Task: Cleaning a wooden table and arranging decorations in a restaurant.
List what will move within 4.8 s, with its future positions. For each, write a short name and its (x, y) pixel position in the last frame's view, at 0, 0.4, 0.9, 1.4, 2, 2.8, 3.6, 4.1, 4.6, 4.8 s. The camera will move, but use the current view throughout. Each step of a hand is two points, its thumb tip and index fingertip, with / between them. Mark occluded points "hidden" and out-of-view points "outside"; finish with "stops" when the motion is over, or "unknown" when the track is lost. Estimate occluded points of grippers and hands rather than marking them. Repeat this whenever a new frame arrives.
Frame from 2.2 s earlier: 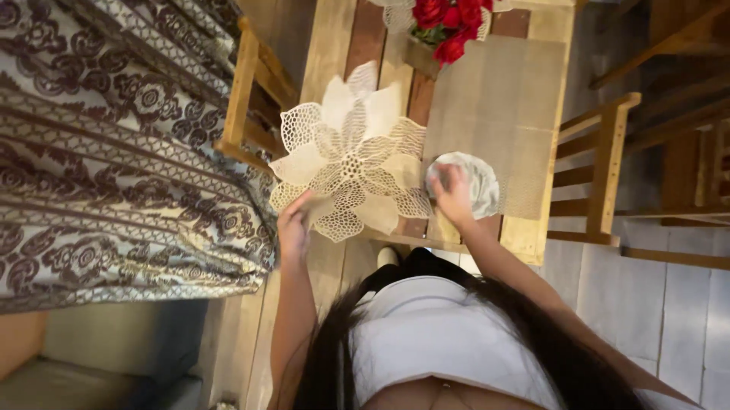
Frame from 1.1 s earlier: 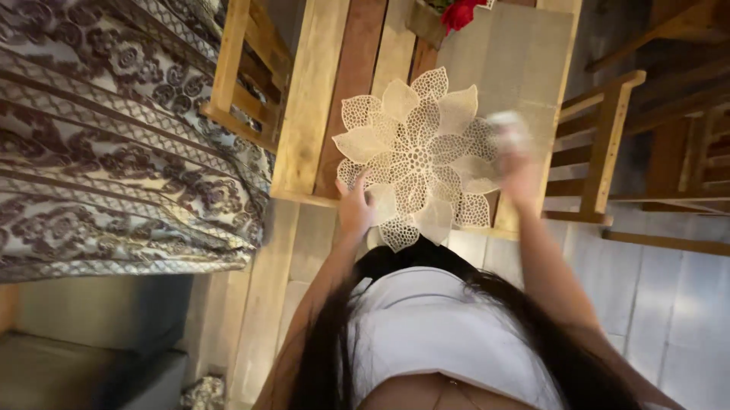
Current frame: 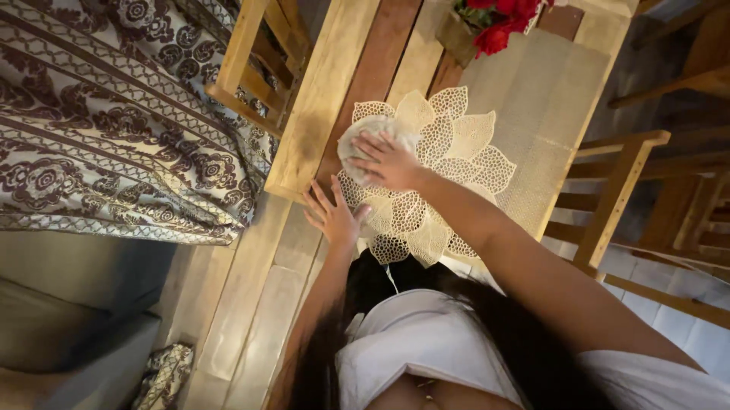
flower-shaped lace placemat: (420, 177) (420, 177) (420, 177) (420, 177) (420, 177) (474, 164) (449, 205) (444, 205) (443, 198) (450, 191)
white and orange cleaning cloth: (374, 148) (369, 145) (407, 172) (419, 211) (424, 234) (670, 189) (435, 199) (452, 155) (503, 192) (450, 194)
left hand: (371, 206)/(333, 175) (368, 207)/(328, 175) (367, 210)/(330, 178) (357, 210)/(334, 182) (356, 208)/(334, 183) (352, 179)/(341, 148) (377, 197)/(373, 193) (377, 199)/(372, 194) (372, 189)/(373, 190) (376, 182)/(380, 182)
right hand: (368, 176)/(361, 157) (361, 175)/(353, 159) (392, 195)/(383, 168) (403, 230)/(398, 200) (410, 264)/(405, 227) (614, 181)/(613, 173) (417, 225)/(410, 201) (423, 183)/(425, 157) (474, 192)/(480, 169) (434, 204)/(433, 179)

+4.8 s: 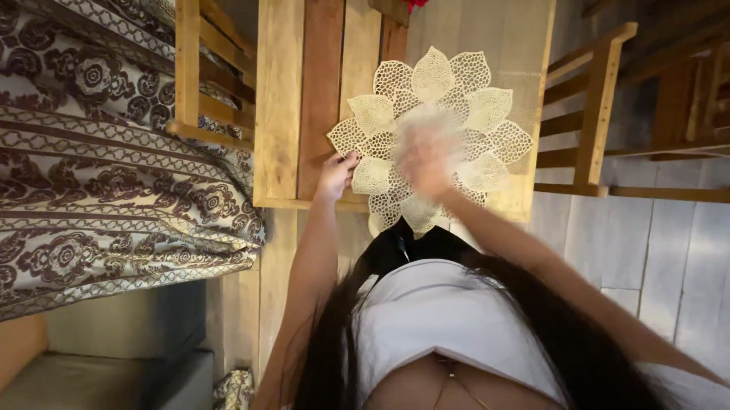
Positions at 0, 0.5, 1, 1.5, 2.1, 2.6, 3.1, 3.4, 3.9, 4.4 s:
flower-shaped lace placemat: (430, 139) (424, 139) (383, 95) (364, 124) (403, 143) (487, 106) (466, 137) (452, 123) (448, 73) (425, 67)
white and orange cleaning cloth: (428, 139) (464, 182) (461, 190) (474, 168) (489, 177) (558, 176) (536, 211) (530, 198) (504, 124) (465, 110)
pot of red roses: (401, 6) (401, 6) (401, 6) (401, 6) (401, 6) (401, 6) outside outside outside outside
left hand: (354, 151)/(358, 151) (349, 144)/(355, 140) (337, 94)/(333, 79) (405, 183)/(422, 167) (342, 166)/(326, 147) (398, 97)/(373, 67) (412, 4)/outside outside outside outside
right hand: (416, 154)/(407, 129) (441, 214)/(434, 180) (474, 212)/(447, 205) (485, 145)/(469, 140) (479, 158)/(474, 155) (556, 159)/(548, 150) (530, 187)/(518, 187) (521, 170)/(509, 172) (496, 100)/(473, 86) (460, 75)/(435, 46)

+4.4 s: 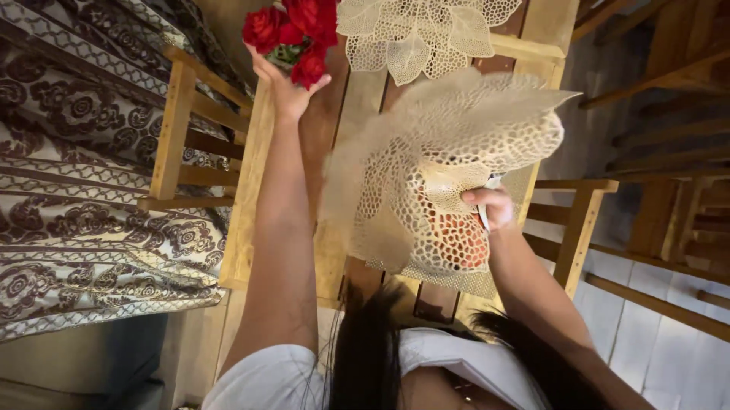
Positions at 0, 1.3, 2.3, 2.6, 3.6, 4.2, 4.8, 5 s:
flower-shaped lace placemat: (439, 171) (404, 149) (417, 161) stops
white and orange cleaning cloth: (470, 233) (504, 197) (459, 274) (487, 269) (419, 285) (460, 271) (443, 311) (510, 306)
pot of red roses: (292, 40) (319, 51) stops
rectangular woven placemat: (445, 271) (445, 271) (442, 320) (409, 355) (409, 331) (398, 340) (400, 349) (400, 356)
left hand: (326, 73)/(243, 45) (343, 144)/(322, 124) (412, 304)/(421, 278) (383, 315)/(395, 299) (343, 311)/(342, 310) (327, 316)/(330, 319) (323, 313)/(327, 301) (328, 319)/(335, 309)
right hand: (471, 200)/(452, 164) (533, 184)/(529, 180) (483, 279)/(472, 254) (468, 295)/(472, 267) (402, 311)/(401, 283) (430, 291)/(435, 264) (446, 318)/(439, 305) (489, 317)/(486, 287)

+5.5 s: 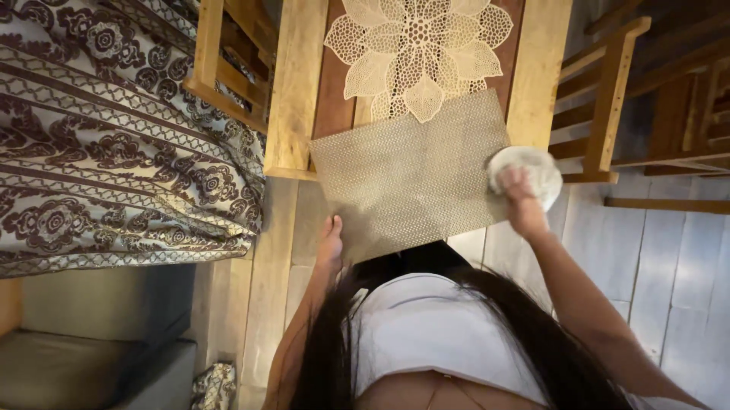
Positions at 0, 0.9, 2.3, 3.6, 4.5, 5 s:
flower-shaped lace placemat: (419, 34) (419, 34) (402, 51) (407, 62) (415, 65) (401, 77)
white and orange cleaning cloth: (525, 179) (552, 266) (636, 174) (621, 165) (638, 161) (643, 123)
rectangular woven placemat: (413, 177) (442, 211) (586, 37) (579, 41) (596, 29) (548, 70)
left hand: (337, 216)/(343, 209) (345, 232)/(353, 226) (417, 115)/(399, 87) outside (431, 41)/(407, 15) (431, 102)/(424, 103)
right hand: (511, 198)/(488, 179) (551, 192)/(555, 181) (674, 119)/(664, 101) (662, 110)/(643, 101) (694, 96)/(688, 80) outside/(666, 51)

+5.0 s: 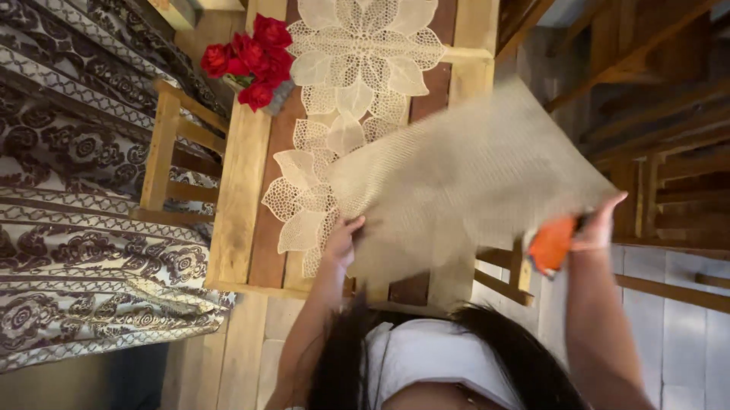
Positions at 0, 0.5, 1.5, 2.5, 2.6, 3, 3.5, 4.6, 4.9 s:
white and orange cleaning cloth: (550, 245) (508, 210) (548, 128) (582, 111) (580, 112) (580, 111) (583, 114) (500, 77) (503, 79)
rectangular woven placemat: (462, 194) (468, 165) (496, 113) (545, 68) (545, 67) (553, 63) (530, 87) (457, 37) (463, 43)
flower-shaped lace placemat: (360, 48) (360, 48) (360, 48) (375, 51) (376, 49) (372, 49) (377, 52) (371, 41) (384, 35)
left hand: (362, 217)/(360, 213) (394, 214)/(379, 201) (402, 132)/(404, 127) (399, 93)/(402, 98) (400, 92)/(402, 97) (396, 91)/(397, 94) (395, 88)/(384, 86) (391, 95)/(384, 91) (396, 91)/(391, 86)
right hand: (608, 193)/(562, 181) (502, 170)/(497, 166) (529, 94)/(524, 87) (562, 69)/(553, 67) (562, 71)/(555, 69) (561, 68)/(551, 64) (560, 80)/(564, 72) (479, 48)/(469, 41) (483, 46)/(474, 41)

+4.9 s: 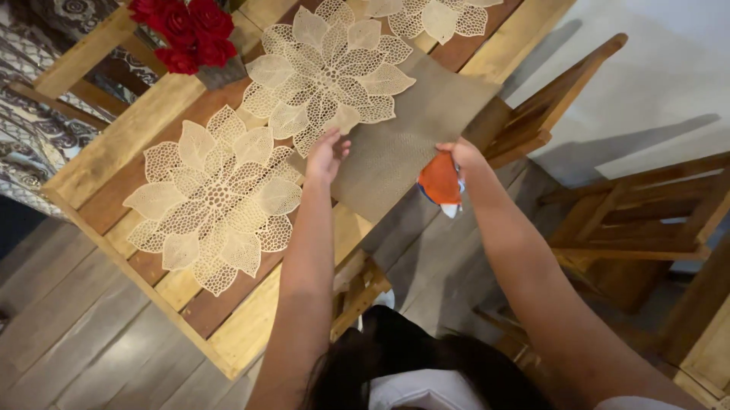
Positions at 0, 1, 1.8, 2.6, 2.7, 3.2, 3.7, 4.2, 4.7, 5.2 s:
flower-shaped lace placemat: (217, 196) (194, 215) (224, 194) (202, 205) (201, 198) (220, 195) stops
white and orange cleaning cloth: (441, 182) (367, 225) (308, 255) (256, 275) (226, 311) (263, 315) (279, 306) (309, 269) (368, 237) (314, 254)
rectangular woven placemat: (405, 131) (355, 153) stops
flower-shaped lace placemat: (327, 80) (276, 88) stops
left hand: (336, 136)/(338, 127) (266, 274)/(244, 244) (263, 217)/(269, 203) (241, 236)/(247, 212) (250, 236)/(249, 213) (227, 261)/(223, 230) (178, 261)/(190, 239) (170, 207)/(172, 189) (193, 232)/(194, 192) (205, 208)/(198, 174)
right hand: (437, 142)/(436, 132) (360, 220)/(362, 220) (285, 284)/(284, 253) (224, 290)/(219, 271) (211, 348)/(198, 324) (265, 348)/(235, 326) (260, 309)/(264, 286) (301, 276)/(310, 256) (360, 249)/(369, 229) (322, 249)/(335, 244)

